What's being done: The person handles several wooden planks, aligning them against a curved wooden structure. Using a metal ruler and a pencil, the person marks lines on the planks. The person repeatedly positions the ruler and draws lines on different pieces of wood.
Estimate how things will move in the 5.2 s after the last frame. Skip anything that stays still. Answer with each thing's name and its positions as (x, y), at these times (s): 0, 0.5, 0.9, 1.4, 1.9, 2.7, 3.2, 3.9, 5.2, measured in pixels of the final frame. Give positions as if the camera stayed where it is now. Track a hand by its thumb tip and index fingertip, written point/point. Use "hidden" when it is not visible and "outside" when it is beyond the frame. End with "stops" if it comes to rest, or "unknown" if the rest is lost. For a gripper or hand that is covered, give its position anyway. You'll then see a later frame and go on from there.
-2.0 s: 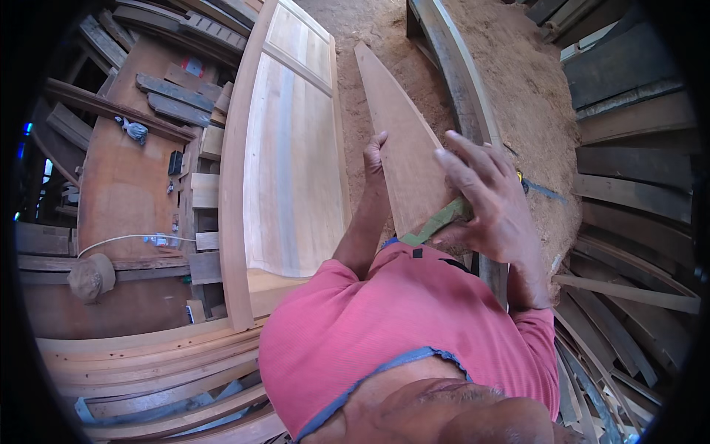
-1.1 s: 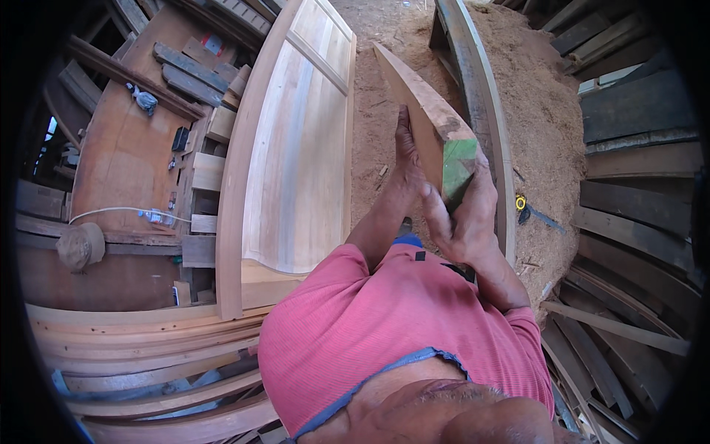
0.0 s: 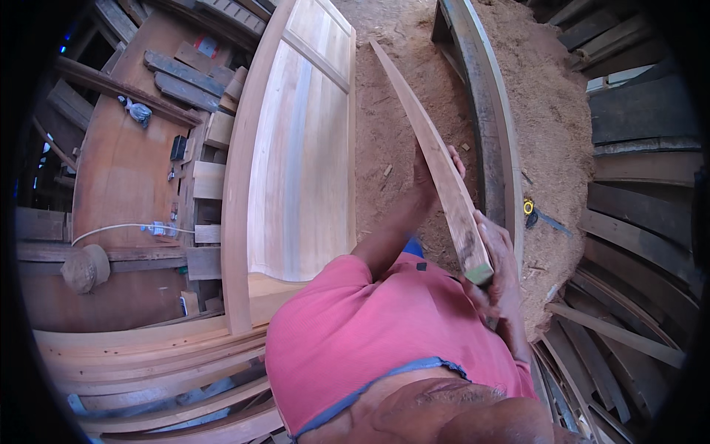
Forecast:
long wooden plank with a green-painted end: (427, 139) (437, 142) (437, 151) (436, 152) (430, 159) (424, 162) (440, 170) (483, 167) outside
left hand: (414, 142)/(448, 151) (457, 192)/(473, 203) (458, 206)/(461, 216) (455, 221)/(449, 226) (427, 172)/(420, 177) (419, 165)/(433, 178) (435, 175)/(436, 177) (448, 115)/(468, 122) outside
right hand: (461, 279)/(480, 224) (458, 166)/(471, 155) (451, 162)/(458, 171) (454, 173)/(457, 184) (439, 205)/(427, 213) (439, 192)/(436, 203) (452, 207)/(465, 212) (426, 186)/(433, 178) unknown

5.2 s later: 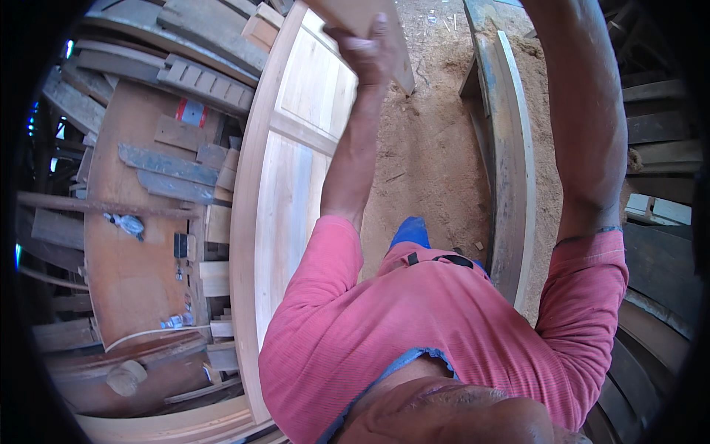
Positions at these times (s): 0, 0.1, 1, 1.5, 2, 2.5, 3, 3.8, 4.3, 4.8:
long wooden plank with a green-painted end: (372, 22) (346, 10) outside outside (430, 8) (434, 48) (435, 95) (442, 125) (495, 76) (497, 63)
left hand: (392, 16)/(342, 12) (355, 3)/(307, 3) outside outside outside (435, 53)/(438, 61) (427, 70)/(429, 75) (440, 125)/(458, 141) (453, 51)/(478, 58) (469, 84)/(443, 62)

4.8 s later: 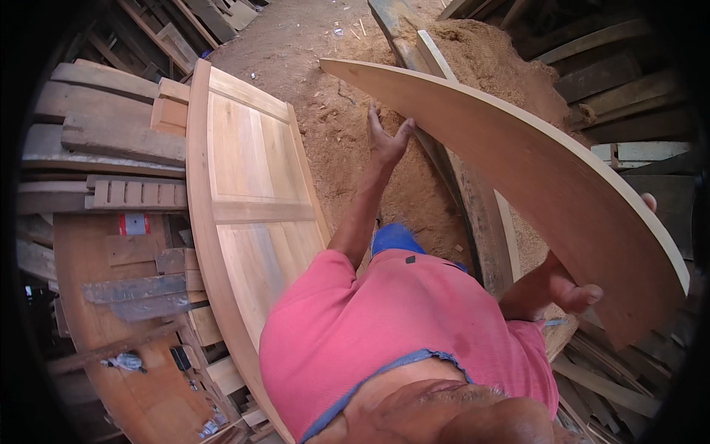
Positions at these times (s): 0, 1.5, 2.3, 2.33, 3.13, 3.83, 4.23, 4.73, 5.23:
long wooden plank with a green-painted end: (466, 124) (336, 343) (328, 349) (328, 348) (344, 317) (349, 317) (376, 279) stops
left hand: (414, 120)/(376, 99) (376, 368)/(348, 349) (369, 374)/(342, 347) (368, 374)/(341, 345) (374, 328)/(352, 307) (366, 319)/(312, 282) (381, 296)/(359, 236) stops
right hand: (597, 281)/(653, 230) (337, 361)/(359, 346) (338, 362)/(361, 352) (338, 361)/(360, 351) (384, 348)/(386, 336) (365, 361)/(383, 341) (366, 350)/(391, 321) (365, 349)/(393, 320) (364, 348)/(392, 315)

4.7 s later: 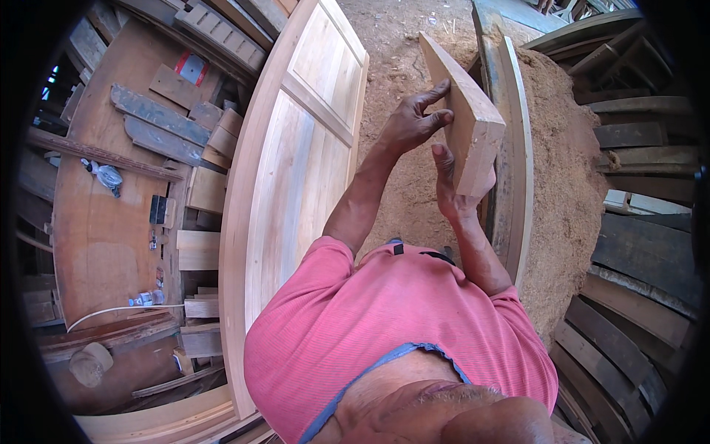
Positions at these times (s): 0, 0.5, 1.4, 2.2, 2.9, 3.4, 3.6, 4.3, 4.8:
long wooden plank with a green-painted end: (458, 91) (455, 94) (434, 141) (463, 94) (434, 116) (426, 144) (437, 162) (456, 256) (422, 256)
left hand: (454, 116)/(446, 83) (450, 116)/(442, 86) (433, 188)/(435, 186) (456, 106)/(454, 86) (419, 118)/(448, 131) (407, 152)/(432, 170) (422, 174)/(442, 194) (444, 286)/(454, 285) (395, 263)/(426, 270)
right hand: (430, 146)/(464, 128) (430, 145)/(463, 126) (448, 219)/(433, 218) (484, 134)/(466, 121) (456, 170)/(429, 170) (432, 214)/(404, 222) (442, 237)/(412, 247) (448, 333)/(437, 324) (444, 273)/(443, 257)

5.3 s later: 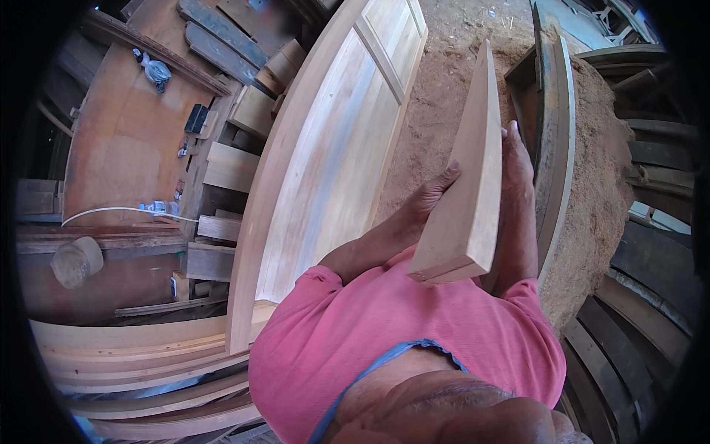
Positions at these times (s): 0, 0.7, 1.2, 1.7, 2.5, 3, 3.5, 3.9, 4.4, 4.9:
long wooden plank with a green-painted end: (477, 139) (547, 200) (566, 165) (572, 188) (569, 231) (571, 309) (522, 366) (529, 385) (523, 387) (520, 381)
left hand: (450, 160)/(477, 175) (523, 254)/(521, 256) (478, 193)/(467, 202) (488, 162)/(494, 176) (506, 200)/(507, 214) (521, 243)/(519, 258) (530, 255)/(542, 235) (493, 305)/(515, 315) (492, 302)/(511, 310) (488, 304)/(509, 313)
right hand: (512, 124)/(482, 124) (527, 216)/(520, 218) (490, 300)/(498, 292) (475, 346)/(491, 342) (434, 365)/(445, 365) (438, 393)/(450, 393) (451, 390)/(458, 386) (453, 394)/(462, 398) (423, 420)/(413, 427) (419, 416)/(417, 418)

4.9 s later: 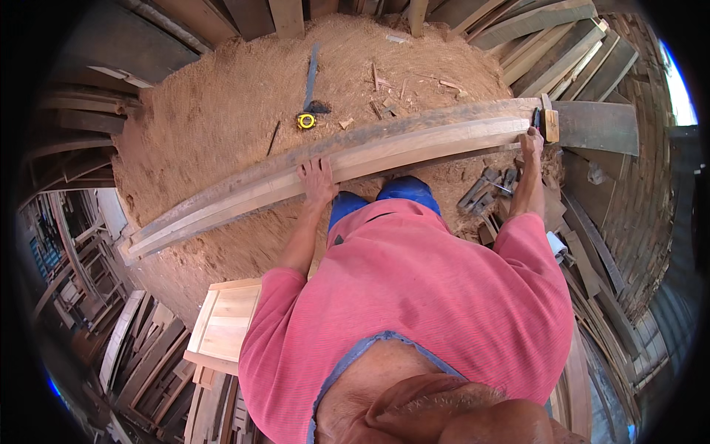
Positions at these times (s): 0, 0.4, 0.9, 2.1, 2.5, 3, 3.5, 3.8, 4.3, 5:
long wooden plank with a green-painted end: (361, 163) (269, 208) (243, 304) (243, 304) (243, 304) (243, 304) hidden hidden hidden hidden
long pale yellow wooden plank: hidden hidden hidden (549, 339) (549, 339) (553, 352) (542, 354) (524, 360) (454, 379) (393, 324)
left hand: (336, 186)/(326, 155) (342, 176)/(330, 152) (349, 220)/(333, 212) (447, 236)/(444, 226) (518, 323)/(528, 314) (544, 376)/(557, 372) (541, 374)/(547, 373) (530, 375)/(535, 376) (508, 358)/(507, 356) (446, 316)/(443, 299)
right hand: (521, 132)/(525, 128) (516, 117)/(521, 112) (317, 140)/(309, 126) (346, 235)/(342, 232) (362, 246)/(360, 247) (386, 262)/(382, 262) (440, 344)/(438, 342) (497, 406)/(493, 413) (478, 419)/(484, 409) (428, 414)/(427, 406)

